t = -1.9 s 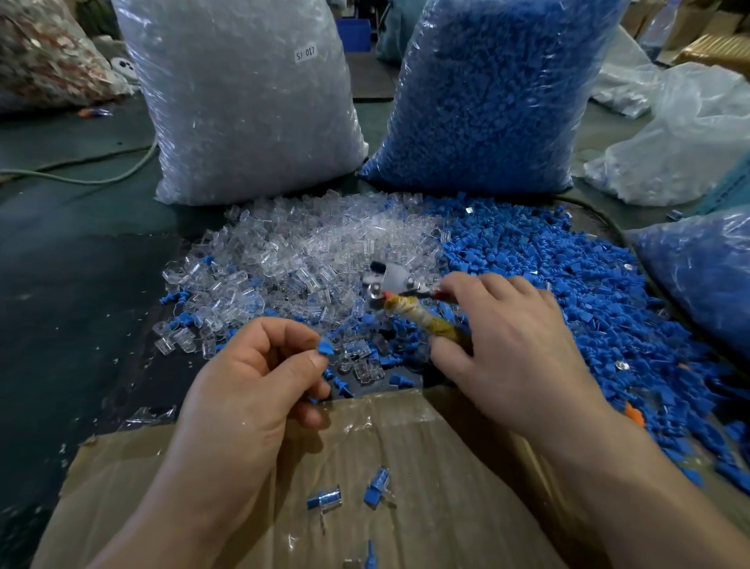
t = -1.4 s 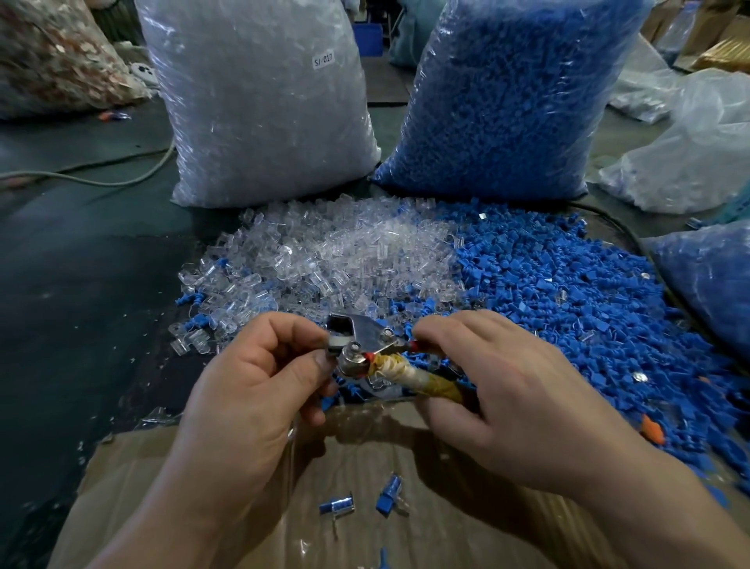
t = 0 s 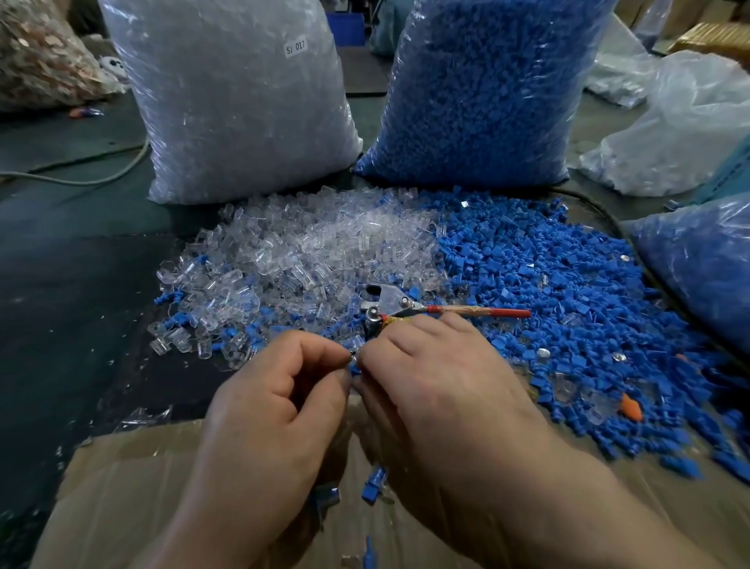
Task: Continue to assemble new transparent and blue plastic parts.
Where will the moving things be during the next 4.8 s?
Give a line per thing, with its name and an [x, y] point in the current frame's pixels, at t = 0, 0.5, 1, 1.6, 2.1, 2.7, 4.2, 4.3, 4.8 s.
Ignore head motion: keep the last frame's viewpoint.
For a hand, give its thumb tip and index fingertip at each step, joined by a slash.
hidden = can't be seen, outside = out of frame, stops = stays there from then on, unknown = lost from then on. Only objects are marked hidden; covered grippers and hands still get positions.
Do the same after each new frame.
blue and clear plastic part: [354, 365] [354, 384] [355, 472] [363, 478] stops
left hand: [349, 365]/[354, 356] [352, 381]/[346, 397] [357, 488]/[367, 456] [344, 374]/[340, 335] [344, 381]/[346, 340] [354, 354]/[363, 317] [322, 349]/[315, 344] [320, 352]/[317, 332] [307, 345]/[311, 336]
right hand: [357, 380]/[373, 380] [354, 401]/[380, 431] [345, 467]/[363, 465] [326, 376]/[361, 351] [348, 360]/[364, 354] [352, 345]/[346, 344] [336, 376]/[348, 379] [342, 377]/[352, 381] [340, 381]/[342, 379]

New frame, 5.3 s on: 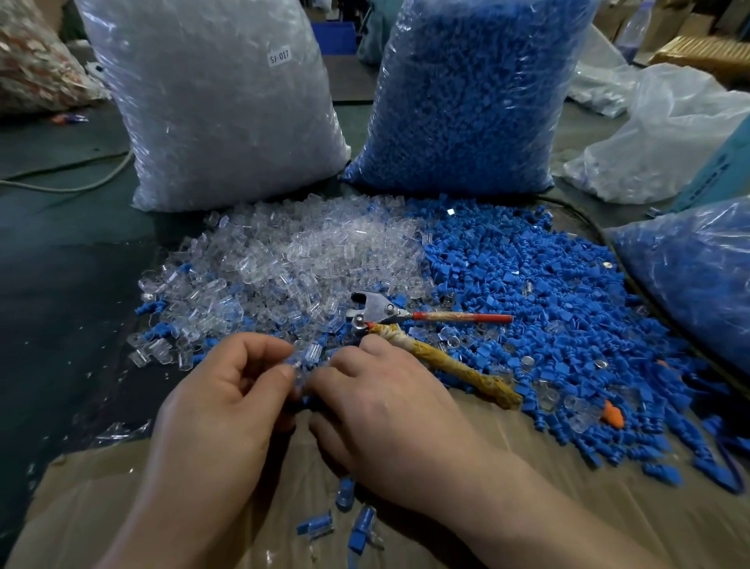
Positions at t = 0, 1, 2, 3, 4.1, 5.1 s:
pliers with red and yellow handles: [400, 327] [400, 327] [400, 327] [400, 327] [400, 317] [359, 364]
blue and clear plastic part: hidden hidden hidden [327, 383] [309, 358] [297, 357]
left hand: [286, 365]/[289, 343] [302, 374]/[311, 354] [321, 380]/[331, 359] [334, 401]/[335, 372] [302, 370]/[302, 359] [288, 370]/[290, 349]
right hand: [304, 406]/[312, 392] [331, 389]/[333, 386] [371, 423]/[369, 428] [334, 388]/[325, 387] [408, 341]/[420, 289] [381, 403]/[363, 345]

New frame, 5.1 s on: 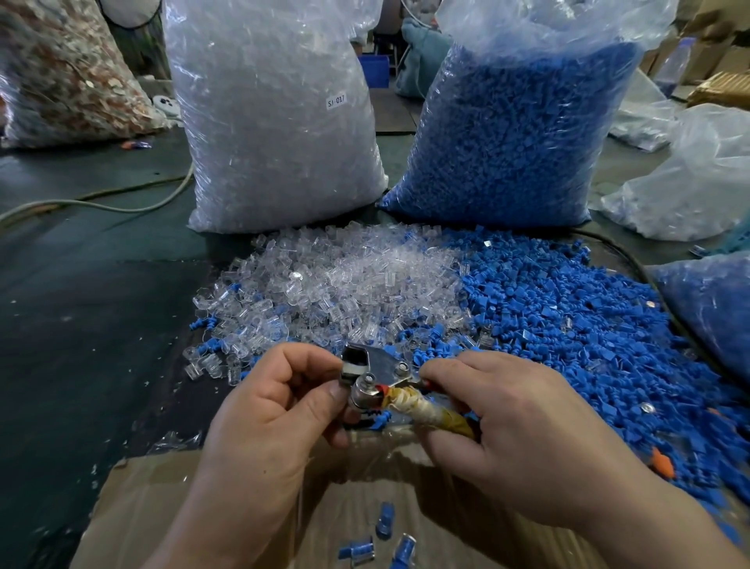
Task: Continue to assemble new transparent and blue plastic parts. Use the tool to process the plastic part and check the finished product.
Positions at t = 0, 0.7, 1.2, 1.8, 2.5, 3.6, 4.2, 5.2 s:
pliers with red and yellow handles: [410, 395] [447, 351] [454, 357] stops
blue and clear plastic part: [347, 382] [359, 392] [369, 404] [384, 460] [401, 529] stops
small blue plastic insert: hidden hidden hidden hidden hidden [399, 379] [417, 379] [384, 392]
left hand: [338, 395]/[342, 375] [350, 395]/[358, 388] [364, 394]/[367, 422] [362, 477]/[365, 458] [362, 413]/[366, 378] [357, 396]/[370, 380] [370, 409]/[377, 386] [374, 416]/[375, 396]
right hand: [429, 434]/[407, 374] [429, 372]/[447, 332] [384, 404]/[389, 411] [378, 444]/[419, 444] [379, 403]/[391, 410] [395, 384]/[403, 394] [419, 378]/[404, 378] [386, 396]/[380, 386]

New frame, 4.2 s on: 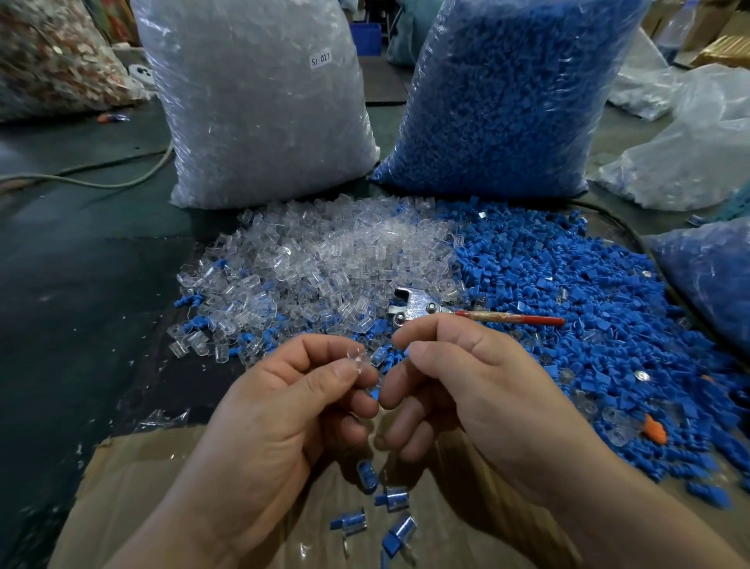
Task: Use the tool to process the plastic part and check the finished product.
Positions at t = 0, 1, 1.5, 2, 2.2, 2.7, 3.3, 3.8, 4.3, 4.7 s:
pliers with red and yellow handles: [438, 310] [438, 310] [438, 310] [440, 326] [438, 305] [397, 362] [398, 369] [441, 323] [452, 323] [452, 323]
blue and clear plastic part: [355, 358] [367, 366] [358, 378] [348, 365] [343, 358] [333, 354] [332, 358] [350, 376] [372, 369] [372, 371]
small blue plastic insert: [408, 351] [373, 363] hidden hidden hidden hidden hidden hidden hidden hidden
left hand: [357, 380]/[365, 357] [361, 388]/[364, 367] [375, 392]/[371, 359] [351, 388]/[349, 368] [346, 381]/[344, 362] [333, 370]/[333, 345] [330, 375]/[337, 350] [344, 385]/[351, 374] [361, 377]/[378, 366] [380, 361]/[366, 394]
right hand: [409, 349]/[394, 350] [374, 368]/[369, 357] [374, 383]/[354, 361] [437, 349]/[451, 290] [448, 331]/[453, 291] [420, 394]/[405, 336] [400, 399]/[401, 369] [428, 349]/[450, 297] [363, 392]/[388, 387] [363, 387]/[381, 410]

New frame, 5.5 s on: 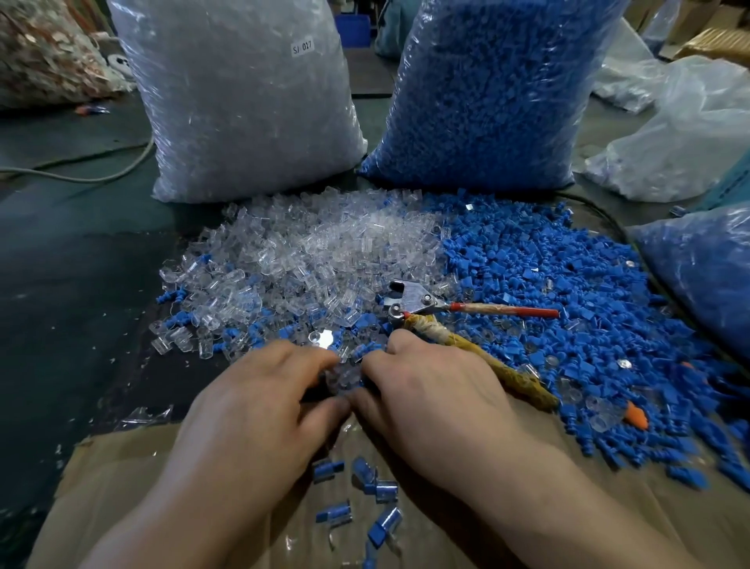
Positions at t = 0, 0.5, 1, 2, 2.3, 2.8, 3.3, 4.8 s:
pliers with red and yellow handles: [438, 319] [438, 319] [438, 319] [438, 319] [438, 319] [428, 319] [414, 314] [424, 331]
blue and clear plastic part: hidden [320, 369] [334, 365] [357, 368] [347, 373] [325, 339] [324, 342] [335, 366]
small blue plastic insert: hidden hidden [389, 335] [360, 367] hidden hidden hidden hidden
left hand: [353, 398]/[349, 355] [330, 382]/[342, 346] [327, 372]/[355, 346] [356, 377]/[359, 355] [347, 387]/[355, 355] [316, 367]/[317, 339] [319, 369]/[325, 340] [329, 373]/[334, 355]
right hand: [340, 379]/[369, 379] [372, 357]/[388, 359] [386, 346]/[367, 354] [359, 368]/[356, 367] [361, 402]/[345, 374] [420, 350]/[438, 277] [413, 343]/[416, 309] [413, 362]/[426, 307]

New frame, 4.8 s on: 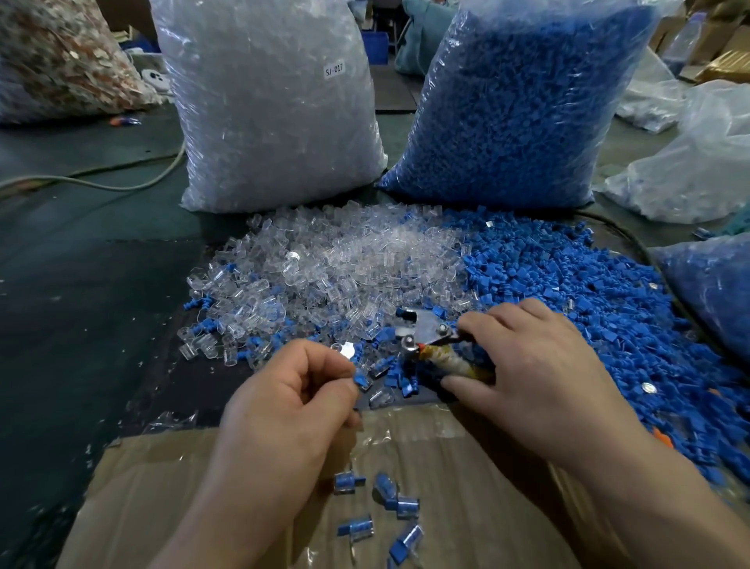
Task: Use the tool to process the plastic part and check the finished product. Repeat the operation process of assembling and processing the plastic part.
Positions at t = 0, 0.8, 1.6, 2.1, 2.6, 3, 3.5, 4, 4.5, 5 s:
pliers with red and yellow handles: [448, 348] [462, 335] [462, 335] [462, 335] [462, 335] [462, 335] [462, 335] [462, 335] [450, 339] [418, 352]
blue and clear plastic part: [357, 379] [374, 384] [388, 389] [374, 388] [379, 390] [387, 374] [382, 387] [374, 396] [363, 365] [332, 343]
left hand: [350, 386]/[357, 369] [367, 360]/[365, 408] [385, 372]/[379, 403] [378, 373]/[373, 419] [373, 370]/[371, 412] [395, 390]/[380, 372] [385, 399]/[383, 407] [361, 390]/[374, 386] [349, 377]/[357, 367] [330, 362]/[335, 355]
right hand: [435, 378]/[446, 323] [381, 381]/[396, 396] [387, 390]/[404, 434] [372, 392]/[398, 415] [380, 391]/[392, 436] [398, 362]/[413, 389] [395, 377]/[370, 350] [395, 386]/[378, 347] [447, 360]/[457, 317] [428, 386]/[415, 333]

